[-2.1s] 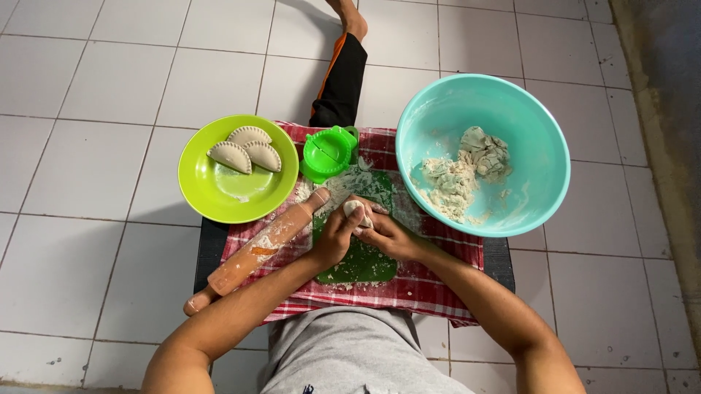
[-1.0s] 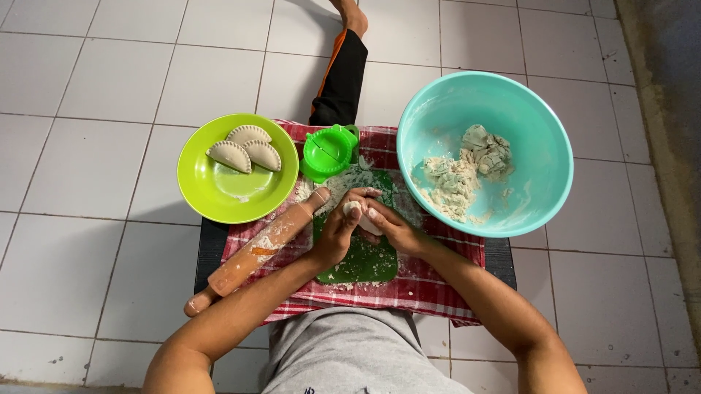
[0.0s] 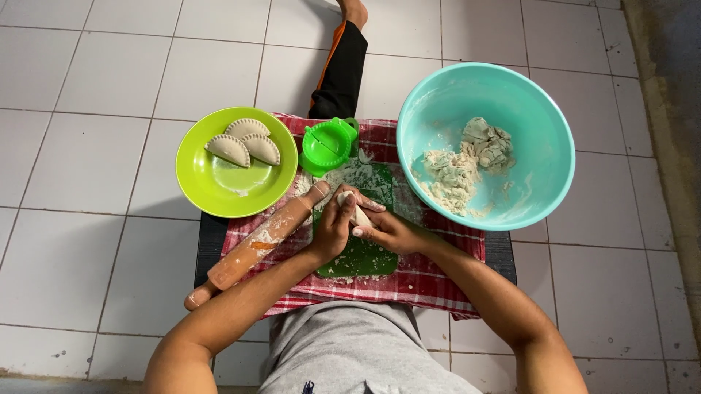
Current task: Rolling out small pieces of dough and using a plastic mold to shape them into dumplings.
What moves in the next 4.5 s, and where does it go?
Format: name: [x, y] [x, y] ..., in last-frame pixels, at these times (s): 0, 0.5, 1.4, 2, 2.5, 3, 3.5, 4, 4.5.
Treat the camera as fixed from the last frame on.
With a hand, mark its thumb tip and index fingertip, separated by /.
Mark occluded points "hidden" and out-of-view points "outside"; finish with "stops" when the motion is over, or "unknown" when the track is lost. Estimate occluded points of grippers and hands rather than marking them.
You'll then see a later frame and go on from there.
small piece of dough: [355, 211] [356, 214] [354, 215] [354, 217] [354, 218] [353, 218] [355, 206] [374, 206] [369, 208]
left hand: [347, 198]/[359, 206] [349, 197]/[359, 208] [343, 195]/[354, 206] [336, 192]/[349, 206] [336, 191]/[350, 207] [334, 191]/[349, 207] [350, 196]/[362, 195] [382, 226]/[381, 179] [378, 218]/[382, 189]
right hand: [362, 234]/[352, 233] [361, 236]/[362, 246] [364, 235]/[356, 239] [365, 239]/[346, 229] [365, 239]/[346, 230] [363, 241]/[351, 246] [365, 217]/[358, 225] [384, 197]/[355, 200] [372, 210]/[367, 218]

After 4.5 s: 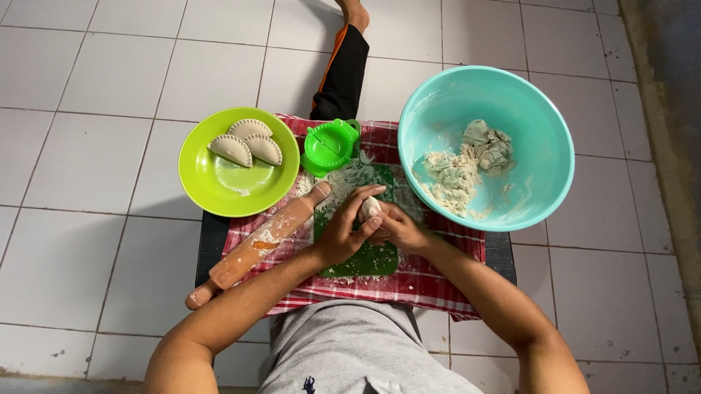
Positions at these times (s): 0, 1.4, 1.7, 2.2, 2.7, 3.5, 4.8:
small piece of dough: [370, 209] [379, 210] [378, 211] [377, 211] [367, 204] [387, 210] [365, 213]
left hand: [380, 219]/[384, 191] [390, 220]/[390, 181] [382, 213]/[385, 182] [364, 201]/[384, 193] [370, 203]/[372, 193] [388, 226]/[391, 205] [357, 203]/[370, 197]
right hand: [373, 211]/[368, 219] [392, 194]/[370, 206] [390, 200]/[364, 219] [387, 198]/[371, 224] [367, 215]/[370, 229] [395, 193]/[371, 199] [367, 227]/[352, 206]

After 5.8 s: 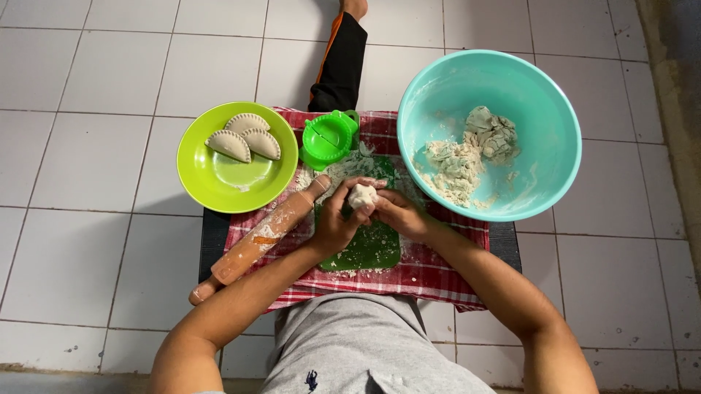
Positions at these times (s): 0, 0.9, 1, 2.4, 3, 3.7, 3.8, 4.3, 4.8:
small piece of dough: [363, 198] [371, 200] [377, 197] [348, 173] [361, 183] [363, 200] stops
left hand: [371, 204]/[370, 182] [379, 214]/[376, 169] [380, 205]/[366, 156] [291, 224]/[285, 200] [334, 210]/[323, 176] [376, 216]/[370, 177] [371, 214]/[368, 181] [366, 214]/[357, 181] [367, 213]/[364, 176]
right hand: [375, 194]/[366, 209] [374, 198]/[363, 197] [384, 179]/[361, 191] [353, 183]/[348, 162] [370, 173]/[362, 162] [386, 177]/[365, 184] [374, 184]/[360, 186] [374, 186]/[365, 183] [374, 185]/[358, 187]

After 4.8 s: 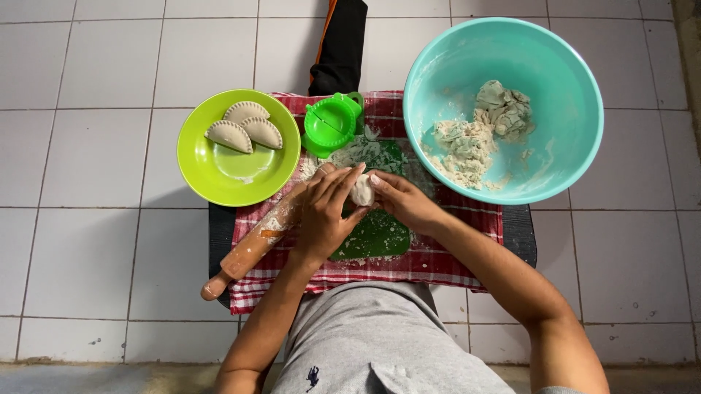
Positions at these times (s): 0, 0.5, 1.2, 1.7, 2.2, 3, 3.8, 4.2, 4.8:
small piece of dough: [363, 190] [348, 174] [350, 178] [348, 178] [343, 192] [348, 226] hidden hidden hidden
wooden rolling pin: [269, 230] [269, 230] [269, 230] [269, 230] [269, 230] [271, 235] [367, 215] stops
left hand: [368, 205]/[363, 167] [321, 187]/[287, 149] [318, 183]/[298, 157] [323, 184]/[307, 160] [320, 188]/[306, 164] [301, 228]/[288, 193] [339, 226]/[338, 188] [336, 223]/[335, 190] [326, 219]/[335, 200]
right hand: [374, 176]/[357, 178] [355, 184]/[340, 164] [369, 177]/[357, 169] [366, 180]/[358, 171] [358, 201]/[354, 177] [367, 223]/[352, 208] [422, 236]/[420, 197] [410, 232]/[414, 202] [407, 230]/[412, 199]

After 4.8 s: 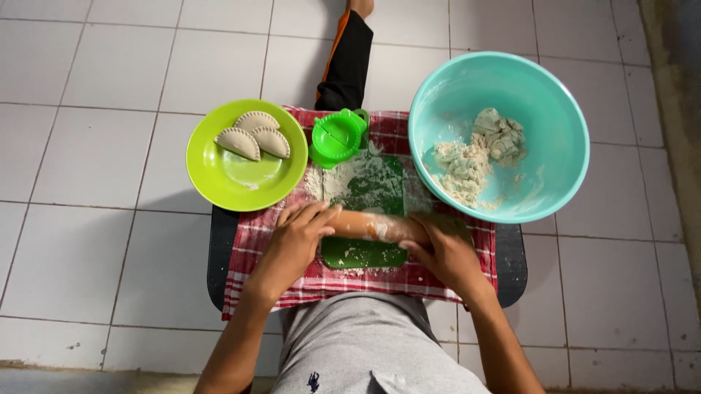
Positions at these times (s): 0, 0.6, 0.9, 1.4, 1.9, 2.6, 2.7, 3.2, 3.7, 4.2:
left hand: [328, 230]/[338, 211] [343, 250]/[350, 221] [339, 250]/[343, 222] [347, 225]/[346, 199] [332, 230]/[338, 208] [327, 224]/[335, 206] [323, 245]/[333, 225] [322, 217]/[322, 188] [324, 231]/[328, 204] [333, 244]/[330, 216]
right hand: [405, 243]/[411, 214] [381, 250]/[376, 207] [372, 249]/[372, 220] [373, 227]/[375, 199] [385, 235]/[380, 208] [384, 222]/[380, 191] [388, 244]/[386, 214] [374, 218]/[383, 181] [386, 225]/[388, 202] [383, 246]/[382, 211]

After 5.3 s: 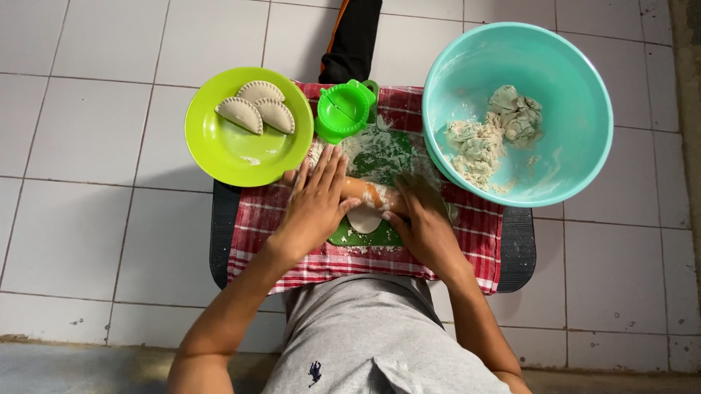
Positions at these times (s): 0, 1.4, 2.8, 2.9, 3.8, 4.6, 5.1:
wooden rolling pin: [369, 195] [382, 175] [387, 180] [381, 183] [375, 223] [373, 217] [376, 232]
left hand: [360, 195]/[346, 157] [315, 201]/[320, 194] [355, 226]/[360, 210] [362, 228]/[363, 215] [340, 226]/[350, 208] [335, 215]/[351, 201] [334, 239]/[342, 223]
right hand: [384, 215]/[393, 177] [401, 221]/[411, 190] [403, 222]/[418, 194] [401, 225]/[412, 189] [401, 235]/[402, 204] [401, 228]/[398, 200] [405, 256]/[409, 225]

